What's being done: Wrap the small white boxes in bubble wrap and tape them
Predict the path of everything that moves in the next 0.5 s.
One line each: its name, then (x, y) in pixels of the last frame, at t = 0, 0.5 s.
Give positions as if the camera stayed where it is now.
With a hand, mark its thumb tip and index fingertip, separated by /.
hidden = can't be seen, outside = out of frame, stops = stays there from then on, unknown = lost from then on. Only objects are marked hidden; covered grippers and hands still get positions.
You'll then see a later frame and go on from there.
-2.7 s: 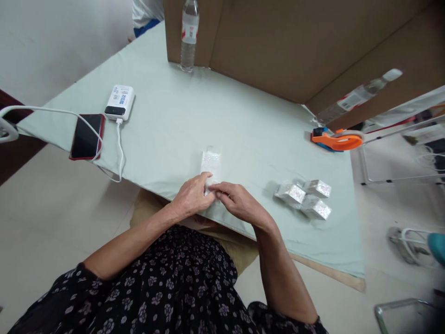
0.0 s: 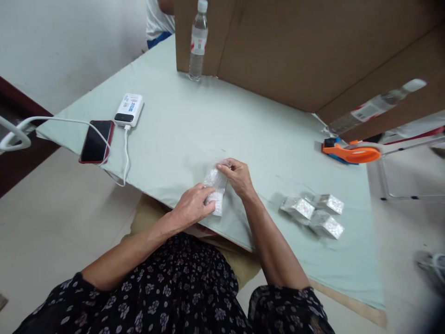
small white box in bubble wrap: (216, 191) (213, 204)
left hand: (211, 200)/(216, 193) (209, 197)/(214, 183)
right hand: (218, 165)/(221, 169) (219, 207)/(210, 206)

